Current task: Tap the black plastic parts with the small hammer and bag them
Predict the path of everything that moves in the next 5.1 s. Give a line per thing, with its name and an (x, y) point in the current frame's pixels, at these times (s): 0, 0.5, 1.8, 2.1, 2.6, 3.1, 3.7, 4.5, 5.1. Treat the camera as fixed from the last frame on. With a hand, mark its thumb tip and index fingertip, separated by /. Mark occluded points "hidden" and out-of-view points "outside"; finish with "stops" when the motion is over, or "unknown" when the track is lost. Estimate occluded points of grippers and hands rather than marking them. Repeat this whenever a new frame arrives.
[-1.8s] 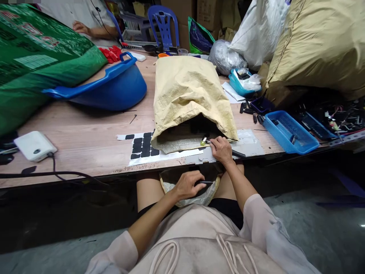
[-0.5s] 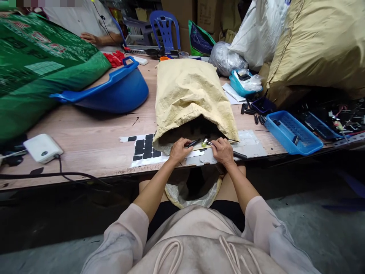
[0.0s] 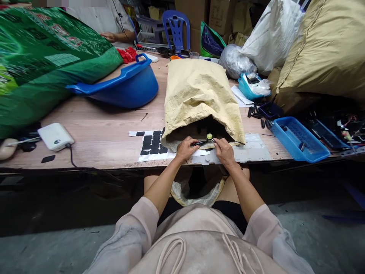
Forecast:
small hammer with yellow head and black handle: (222, 150) (220, 151) (222, 149) (221, 150) (221, 154) (215, 156) (222, 152) (233, 154) (231, 155)
black plastic part: (199, 142) (199, 143) (201, 144) (201, 144) (201, 146) (198, 145) (202, 145) (199, 141) (204, 159)
left hand: (198, 147)/(199, 143) (198, 146)/(199, 142) (197, 148)/(200, 144) (196, 148)/(200, 143) (200, 148)/(200, 144) (200, 148)/(200, 145) (200, 147)/(201, 145) (193, 137)/(194, 148) (203, 160)/(201, 160)
right hand: (216, 143)/(211, 139) (213, 144)/(208, 141) (214, 142)/(209, 138) (213, 145)/(209, 141) (214, 149)/(210, 145) (208, 150)/(203, 145) (215, 146)/(212, 140) (223, 146)/(221, 142) (222, 147)/(220, 142)

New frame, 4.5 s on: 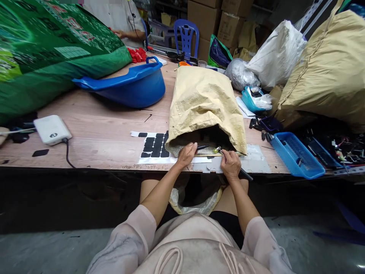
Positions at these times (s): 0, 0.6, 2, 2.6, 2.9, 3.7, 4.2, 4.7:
small hammer with yellow head and black handle: (233, 164) (231, 164) (231, 164) (227, 161) (219, 164) (224, 162) (234, 162) (233, 162)
black plastic part: (201, 148) (205, 167) hidden hidden hidden hidden hidden hidden
left hand: (196, 143)/(195, 154) (205, 168)/(202, 167) (199, 152)/(200, 149) (202, 155)/(202, 152) stops
right hand: (224, 155)/(222, 150) (223, 155)/(221, 151) (222, 155)/(221, 150) (222, 154)/(218, 148) (213, 156)/(208, 149) (219, 155)/(215, 148) (225, 154)/(221, 149) (223, 154)/(221, 150)

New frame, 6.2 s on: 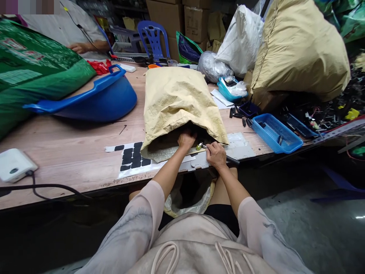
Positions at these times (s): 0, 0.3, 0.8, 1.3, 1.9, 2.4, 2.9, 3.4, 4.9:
small hammer with yellow head and black handle: (218, 154) (218, 153) (219, 153) (203, 159) (204, 162) (207, 158) (217, 154) stops
black plastic part: hidden (187, 141) (186, 151) (185, 152) (184, 152) (187, 151) (186, 152) (185, 152) hidden
left hand: (196, 134)/(192, 133) (189, 144)/(187, 141) (185, 154)/(185, 151) stops
right hand: (207, 149)/(206, 147) (207, 149)/(206, 147) (209, 147)/(207, 147) (195, 153)/(190, 149) (193, 155)/(187, 150) (200, 152)/(195, 147) (206, 149)/(204, 146) stops

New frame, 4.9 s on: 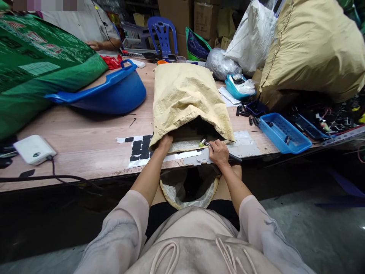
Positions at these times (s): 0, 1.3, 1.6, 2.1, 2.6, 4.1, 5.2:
small hammer with yellow head and black handle: (221, 151) (213, 155) (215, 154) (224, 151) stops
right hand: (211, 147)/(209, 145) (202, 149)/(197, 143) (205, 148)/(200, 142) (213, 144)/(209, 140) (213, 146)/(210, 142) (211, 147)/(209, 144) (212, 145)/(209, 141)

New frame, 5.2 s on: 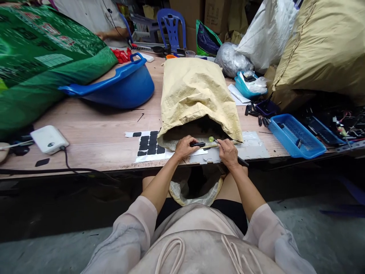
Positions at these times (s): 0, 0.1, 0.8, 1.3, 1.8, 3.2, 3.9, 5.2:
small hammer with yellow head and black handle: (228, 151) (224, 151) (221, 153) (229, 150) stops
left hand: (198, 147)/(198, 143) (198, 147)/(198, 143) (198, 147)/(198, 144) (198, 145)/(199, 144) (197, 143)/(197, 146) (181, 206)/(183, 206) (181, 184)/(178, 190) (182, 188)/(180, 184)
right hand: (219, 144)/(215, 140) (216, 144)/(212, 139) (212, 145)/(206, 139) (218, 143)/(214, 140) (217, 144)/(214, 141) (215, 153)/(212, 148) (222, 176)/(228, 175) (226, 176)/(226, 181)

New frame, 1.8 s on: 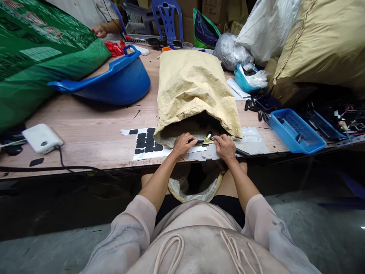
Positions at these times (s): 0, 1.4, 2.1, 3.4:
left hand: (196, 140)/(196, 143) (181, 202)/(183, 202) (180, 181)/(178, 187) (181, 185)/(180, 181)
right hand: (216, 141)/(213, 137) (214, 150)/(211, 145) (221, 172)/(228, 171) (225, 172)/(225, 177)

